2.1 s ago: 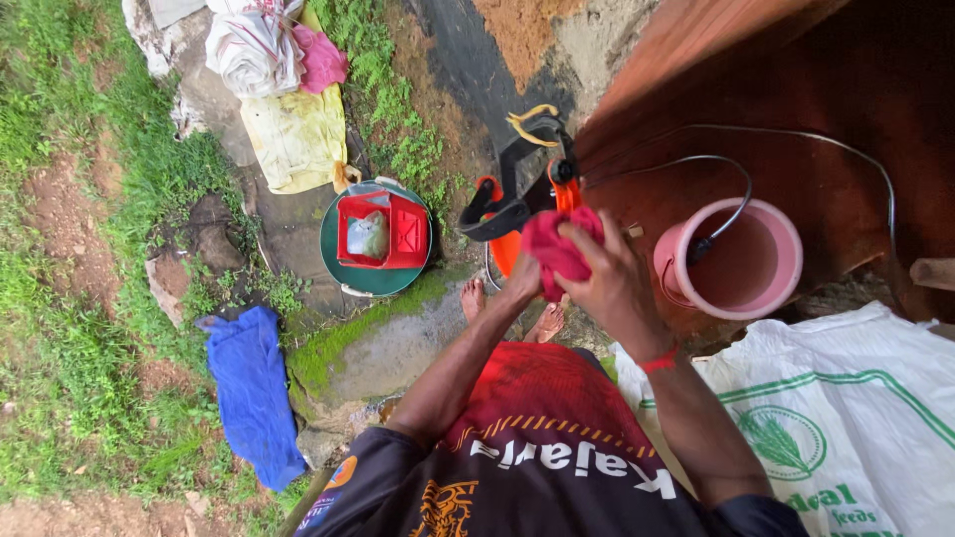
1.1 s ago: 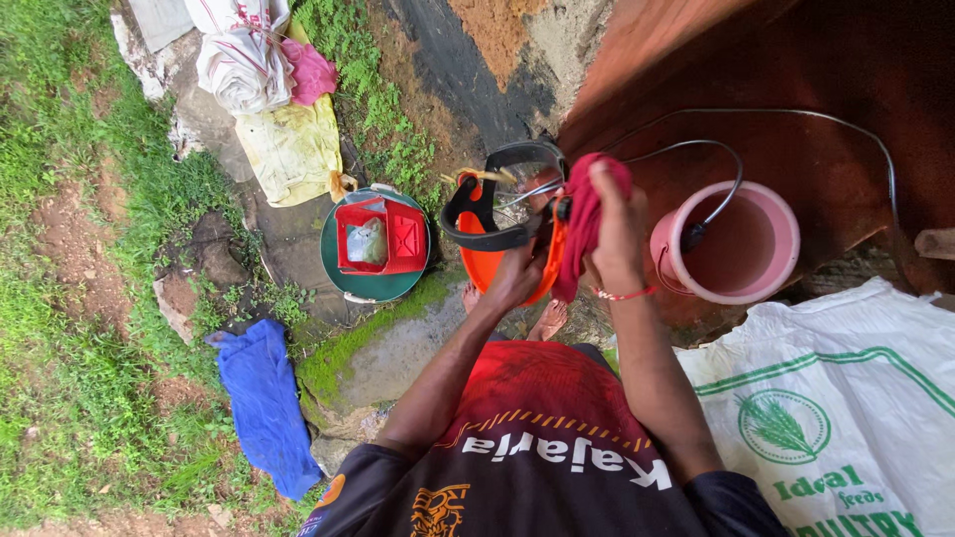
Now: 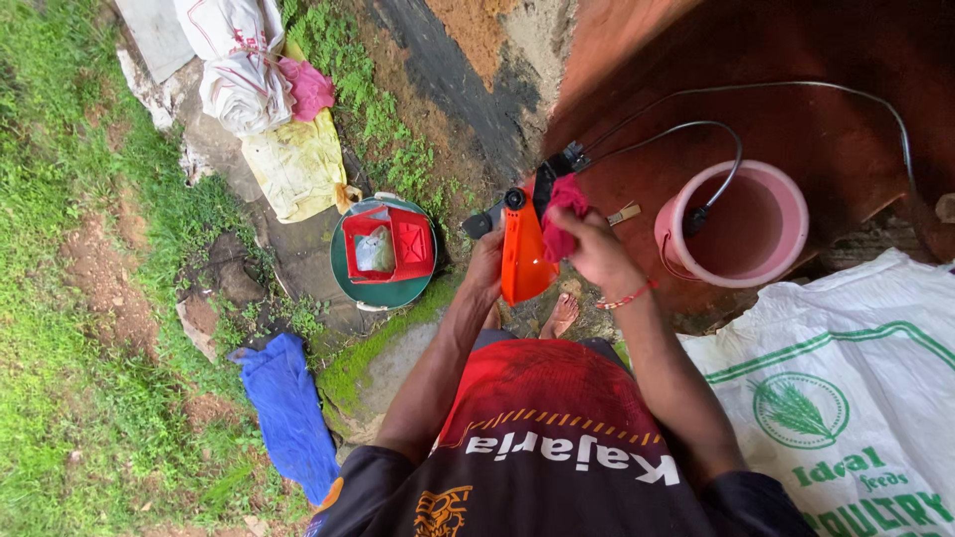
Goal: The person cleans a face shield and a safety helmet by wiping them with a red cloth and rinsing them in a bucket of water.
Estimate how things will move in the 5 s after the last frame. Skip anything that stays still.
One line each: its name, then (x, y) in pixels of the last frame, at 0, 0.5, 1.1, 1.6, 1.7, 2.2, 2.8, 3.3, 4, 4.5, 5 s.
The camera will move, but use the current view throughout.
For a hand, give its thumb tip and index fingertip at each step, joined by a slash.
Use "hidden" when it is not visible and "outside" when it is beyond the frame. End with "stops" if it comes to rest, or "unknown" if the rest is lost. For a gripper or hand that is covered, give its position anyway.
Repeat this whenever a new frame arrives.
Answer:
orange face shield headgear with black straps: (524, 239) (498, 235) (511, 248) (491, 248) (491, 252) (476, 255) (460, 219) (469, 220) (459, 199) (466, 205) (459, 211)
red cloth: (564, 216) (535, 251) (538, 205) (573, 247) (548, 222) (556, 218) (505, 206) (502, 174) (576, 220) (519, 219) (543, 260)
left hand: (511, 220)/(533, 213) (469, 194)/(502, 194) (494, 212)/(502, 190) (483, 196)/(537, 194) (479, 199)/(535, 194) (514, 222)/(512, 223) (526, 257)/(520, 221) (526, 267)/(523, 238) (477, 185)/(496, 179) (510, 220)/(513, 208) (470, 220)/(505, 221)
right hand: (560, 213)/(557, 207) (527, 272)/(541, 226) (528, 223)/(538, 192) (560, 255)/(566, 222) (536, 254)/(544, 201) (545, 222)/(548, 205) (501, 229)/(519, 174) (494, 189)/(503, 139) (577, 226)/(584, 199) (507, 208)/(526, 186) (538, 237)/(534, 225)

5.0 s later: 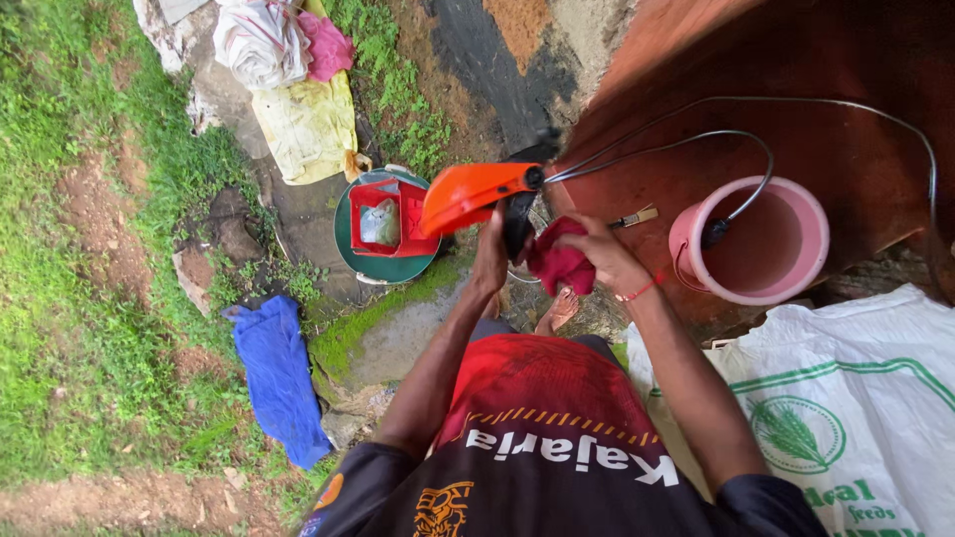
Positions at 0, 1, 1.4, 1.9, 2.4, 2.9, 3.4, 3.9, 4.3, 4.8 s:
orange face shield headgear with black straps: (483, 198) (514, 193) (507, 208) (523, 178) (504, 189) (508, 185) (528, 195) (530, 222) (515, 237) (530, 230)
red cloth: (561, 258) (602, 224) (578, 222) (617, 216) (601, 212) (638, 232) (559, 237) (562, 246) (555, 249) (599, 177)
left hand: (495, 210)/(528, 213) (549, 232)/(548, 231) (541, 250)/(544, 234) (525, 238)/(525, 220) (517, 266)/(522, 240) (449, 205)/(487, 190) (474, 212)/(509, 206) (515, 233)/(524, 218) (507, 237)/(517, 220) (496, 204)/(546, 213)
right hand: (560, 234)/(556, 221) (627, 205)/(598, 191) (577, 206)/(581, 196) (643, 180)/(627, 171) (609, 202)/(604, 192) (631, 221)/(638, 218) (560, 218)/(556, 190) (558, 209)/(554, 204) (549, 221)/(541, 223) (590, 168)/(605, 158)

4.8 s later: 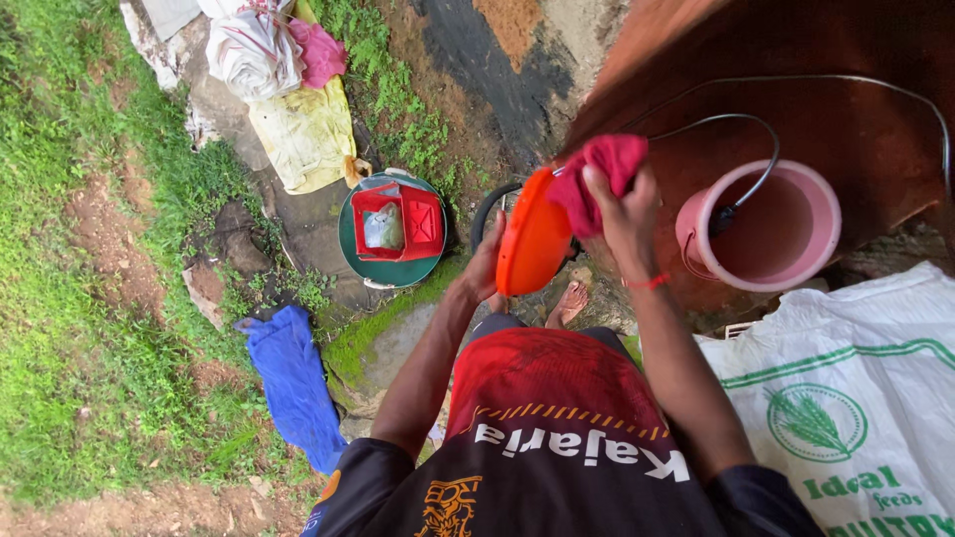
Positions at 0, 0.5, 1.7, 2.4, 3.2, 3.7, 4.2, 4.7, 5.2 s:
orange face shield headgear with black straps: (531, 234) (510, 178) (582, 166) (530, 169) (593, 173) (584, 176) (561, 178) (554, 183) (563, 182)
red cloth: (597, 179) (523, 264) (626, 230) (599, 200) (557, 223) (527, 228) (534, 258) (511, 254) (516, 259)
left hand: (496, 211)/(547, 216) (478, 172)/(517, 164) (529, 272)/(503, 235) (489, 202)/(511, 187) (527, 200)/(529, 168) (517, 216)/(535, 191) (475, 190)/(493, 162) (476, 198)/(488, 170) (501, 199)/(497, 168)
right hand: (588, 171)/(602, 159) (522, 280)/(520, 251) (611, 211)/(632, 195) (597, 223)/(605, 211) (553, 238)/(563, 200) (526, 254)/(530, 211) (534, 283)/(528, 264) (510, 287)/(522, 265) (516, 296)/(519, 268)

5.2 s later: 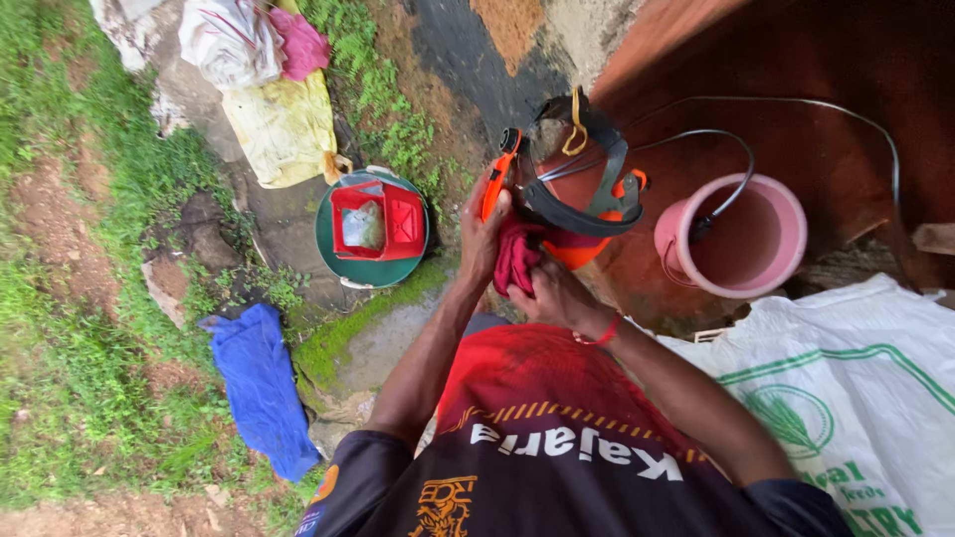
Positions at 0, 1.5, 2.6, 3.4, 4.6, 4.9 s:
orange face shield headgear with black straps: (567, 182) (491, 169) (569, 181) (531, 194) (605, 274) (655, 275)
red cloth: (516, 257) (654, 247) (537, 267) (720, 298) (739, 270) (739, 270)
left hand: (507, 196)/(501, 166) (464, 166)/(435, 141) (532, 221)/(511, 172) (484, 191)/(507, 185) (603, 302)/(613, 303) (516, 258)/(504, 260)
right hand: (515, 293)/(518, 265) (664, 278)/(676, 252) (538, 283)/(526, 237) (716, 307)/(726, 283) (632, 273)/(634, 271) (676, 279)/(682, 273)

